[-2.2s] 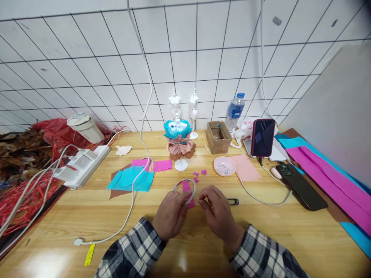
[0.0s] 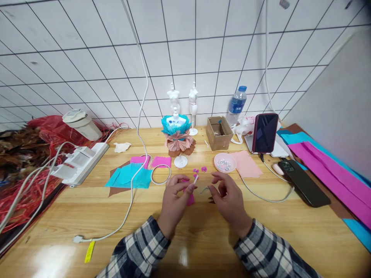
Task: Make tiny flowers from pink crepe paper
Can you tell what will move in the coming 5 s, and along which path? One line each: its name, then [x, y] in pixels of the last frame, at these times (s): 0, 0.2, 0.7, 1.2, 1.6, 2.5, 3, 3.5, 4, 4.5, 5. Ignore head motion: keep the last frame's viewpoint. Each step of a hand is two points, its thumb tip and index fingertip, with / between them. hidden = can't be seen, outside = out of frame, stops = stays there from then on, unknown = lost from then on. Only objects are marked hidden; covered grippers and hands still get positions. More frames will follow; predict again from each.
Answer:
short piece of white tape: [195, 181] [199, 180] [197, 184] [195, 190] [194, 190] [191, 193] [192, 194] [192, 195] [192, 195] [195, 194] [198, 191]
left hand: [193, 186]/[197, 187] [192, 186]/[201, 184] [193, 195]/[201, 190] [194, 196]/[198, 193] [193, 194]/[194, 197] [190, 194]/[190, 197] [189, 195]/[190, 199] [190, 196]/[191, 200] [189, 197]/[190, 200] [192, 198]/[195, 200] [193, 198]/[198, 196]
right hand: [209, 187]/[209, 177] [205, 190]/[202, 184] [202, 193]/[198, 191] [200, 192]/[198, 195] [197, 194]/[195, 195] [195, 196]/[192, 194] [196, 197]/[192, 195] [196, 197]/[193, 196] [195, 199]/[192, 197] [197, 197]/[196, 197] [199, 192]/[198, 193]

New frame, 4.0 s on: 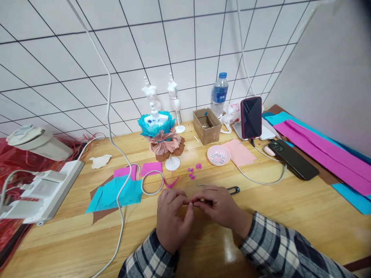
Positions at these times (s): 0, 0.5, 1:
short piece of white tape: [191, 201] [194, 199] [197, 195]
left hand: [188, 203]/[190, 207] [191, 203]/[196, 205] [192, 204]/[197, 200]
right hand: [195, 204]/[191, 202] [197, 201]/[196, 201] [197, 195]/[197, 196]

